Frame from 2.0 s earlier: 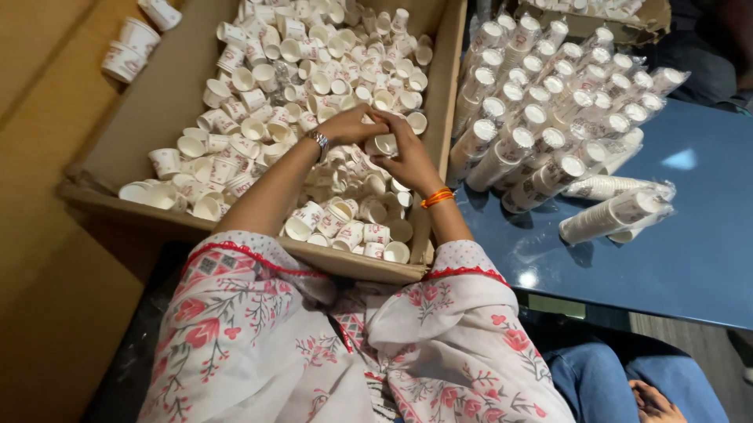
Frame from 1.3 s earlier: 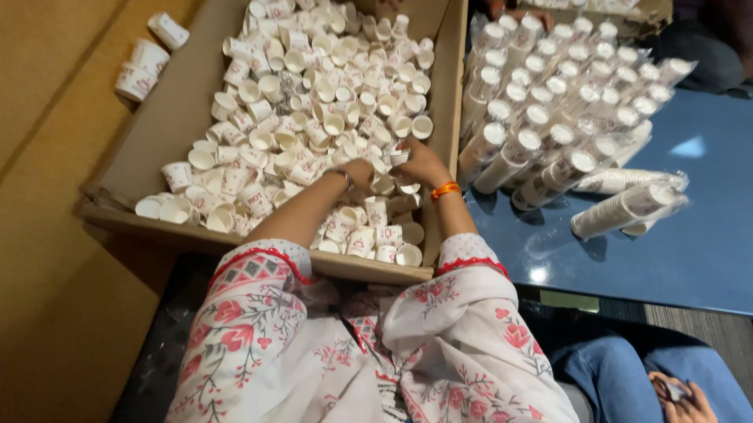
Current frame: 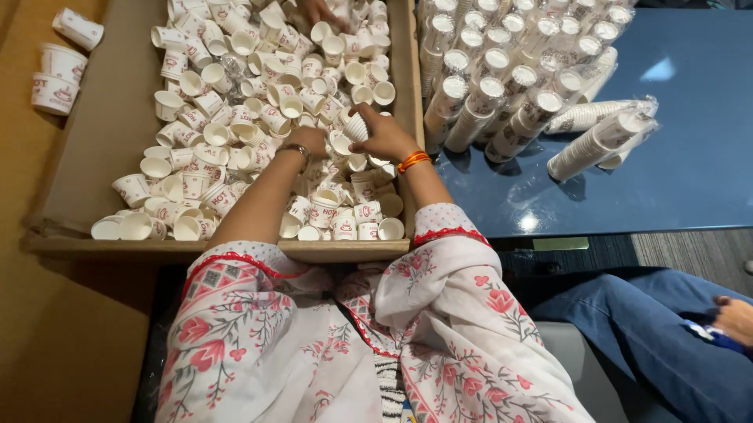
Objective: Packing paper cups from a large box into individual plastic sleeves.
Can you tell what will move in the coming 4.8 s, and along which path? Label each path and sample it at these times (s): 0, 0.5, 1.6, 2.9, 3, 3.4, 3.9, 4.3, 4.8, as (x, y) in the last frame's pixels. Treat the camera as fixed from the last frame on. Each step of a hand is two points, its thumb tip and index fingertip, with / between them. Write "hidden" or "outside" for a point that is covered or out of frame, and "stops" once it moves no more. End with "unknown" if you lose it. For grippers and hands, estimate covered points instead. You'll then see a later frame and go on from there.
tall stack of nested paper cups: (355, 128) (343, 134) (345, 122) (341, 87) (349, 86) (341, 104) (341, 120) (359, 93) (362, 90)
left hand: (327, 156)/(326, 137) (335, 108)/(338, 113) (334, 126)/(332, 95) (315, 97)/(303, 118) (317, 97)/(310, 121) (317, 92)/(336, 112) (300, 168)/(295, 139) (332, 123)/(329, 141) (341, 138)/(335, 149)
right hand: (350, 150)/(352, 112) (338, 164)/(334, 107) (345, 147)/(347, 101) (332, 110)/(353, 81) (332, 105)/(354, 83) (332, 118)/(351, 99) (332, 138)/(344, 94) (343, 104)/(371, 76) (351, 98)/(380, 79)

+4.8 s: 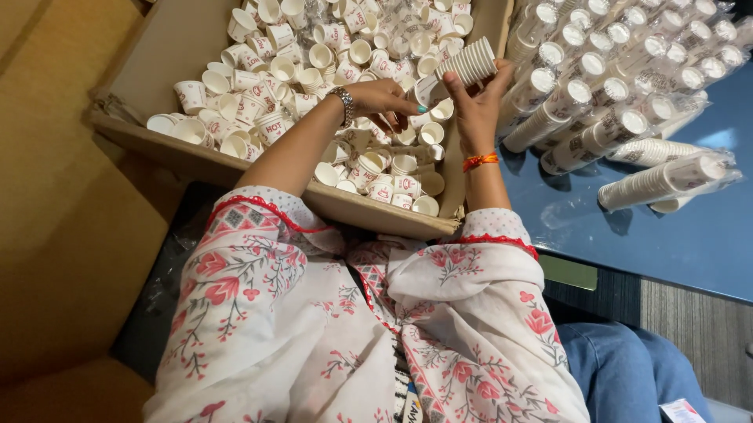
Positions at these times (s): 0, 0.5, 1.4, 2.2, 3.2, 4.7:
tall stack of nested paper cups: (461, 68) (449, 74) (395, 102) (426, 66) (428, 70) (534, 159)
left hand: (420, 111)/(406, 120) (407, 67)/(399, 101) (377, 74)/(369, 74) (391, 65)/(398, 62) (320, 103)/(319, 94) (436, 106)/(431, 86)
right hand: (448, 73)/(482, 62) (426, 95)/(483, 43) (406, 136)/(408, 94) (424, 97)/(451, 60) (410, 107)/(428, 65) (432, 120)/(454, 83)

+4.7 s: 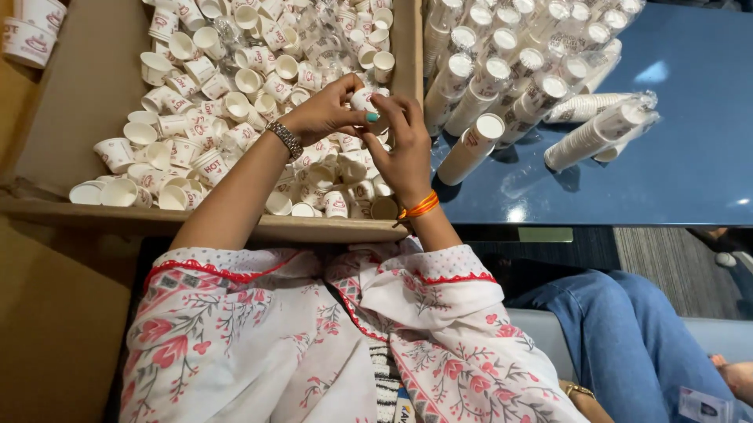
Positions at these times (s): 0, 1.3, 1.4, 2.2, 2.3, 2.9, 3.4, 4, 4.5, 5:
tall stack of nested paper cups: (469, 150) (464, 146) (444, 157) (444, 157) (444, 157) (444, 157) (444, 157) (444, 157) (444, 157) (490, 158)
clear plastic sleeve: hidden hidden hidden hidden hidden (340, 40) (353, 74) (512, 164) (522, 112) (505, 148)
left hand: (370, 117)/(363, 98) (311, 110)/(296, 74) (297, 104)/(288, 73) (419, 269)/(415, 262) (408, 272)/(411, 254) (337, 94)/(353, 84) (345, 45)/(345, 43) (428, 112)/(441, 97) (453, 102)/(455, 113) (456, 160)/(454, 152)
right hand: (367, 133)/(376, 95) (464, 129)/(505, 117) (476, 132)/(542, 121) (529, 120)/(534, 107) (574, 159)/(581, 148) (342, 182)/(340, 171) (334, 187)/(328, 168) (507, 70)/(510, 73) (489, 126)/(485, 148) (469, 175)/(475, 170)

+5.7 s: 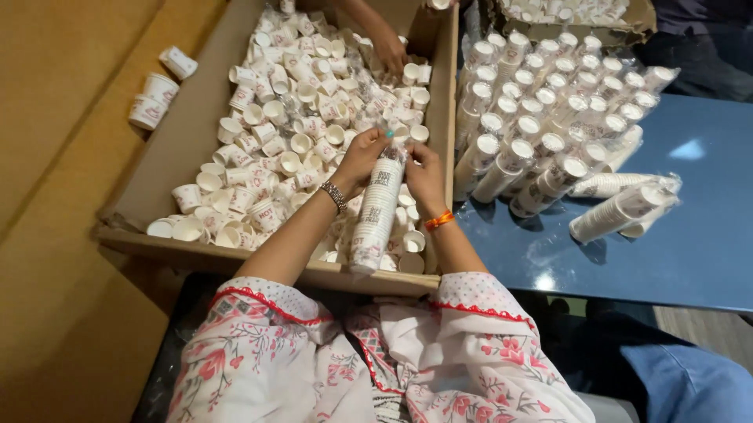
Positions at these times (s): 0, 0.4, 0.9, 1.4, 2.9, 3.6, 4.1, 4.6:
tall stack of nested paper cups: (378, 209) (395, 209) (392, 215) (554, 192) (511, 186) stops
clear plastic sleeve: (379, 202) (391, 204) (381, 211) (547, 189) (514, 184) stops
short stack of nested paper cups: hidden hidden hidden hidden (392, 167) (394, 157) (397, 146) (407, 143)
left hand: (391, 133)/(394, 138) (398, 149)/(392, 149) (399, 160)/(405, 152) (377, 235)/(386, 213) (376, 165)/(373, 150) (374, 180)/(385, 153) (391, 176)/(394, 127) (369, 224)/(373, 207)
right hand: (400, 152)/(396, 156) (407, 162)/(406, 169) (404, 215)/(405, 175) (504, 209)/(530, 214) (386, 183)/(403, 137) (381, 165)/(395, 141) (390, 151)/(398, 155) (392, 153)/(418, 136)

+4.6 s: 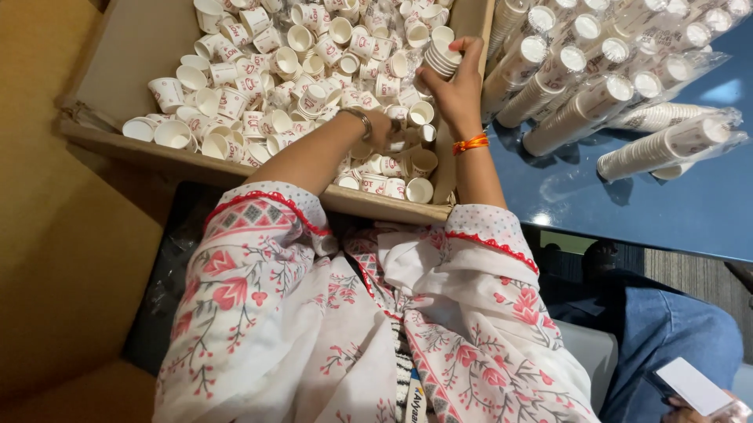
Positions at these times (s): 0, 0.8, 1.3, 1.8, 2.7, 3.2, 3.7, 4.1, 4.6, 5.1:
short stack of nested paper cups: (441, 56) (418, 81) (421, 72) (422, 77) (405, 82) (414, 73) (416, 71) (406, 74) (409, 66) (418, 71)
left hand: (381, 152)/(386, 133) (393, 151)/(397, 138) (416, 62)/(413, 65) (380, 152)/(377, 136) (395, 62)/(396, 61) (392, 121)/(384, 115) (384, 66)/(372, 58) (404, 43)/(396, 54) (402, 45)/(393, 54) outside/(385, 34)
right hand: (421, 68)/(456, 47) (404, 95)/(422, 65) (401, 88)/(433, 25) (404, 90)/(429, 51) (395, 111)/(410, 36) (404, 97)/(415, 53) (403, 89)/(419, 36) (398, 104)/(415, 31) (403, 93)/(420, 31) (405, 89)/(420, 46)

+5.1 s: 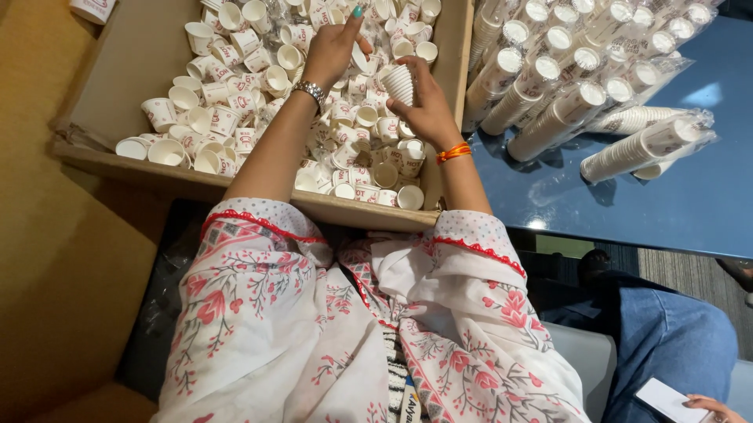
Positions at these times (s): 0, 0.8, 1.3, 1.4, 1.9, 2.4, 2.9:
short stack of nested paper cups: (400, 86) (420, 67) (411, 78) (412, 77) (385, 78) (391, 80) (391, 90)
left hand: (362, 15)/(367, 52) (400, 102)/(410, 50) (365, 161)/(372, 142) (365, 158)/(371, 134) (369, 41)/(367, 57) (364, 99)/(356, 93) (374, 104)/(363, 95)
right hand: (388, 103)/(401, 62) (397, 80)/(430, 45) (393, 94)/(428, 38) (394, 94)/(428, 36) (389, 115)/(396, 42) (389, 116)/(394, 44) (389, 125)/(390, 61)

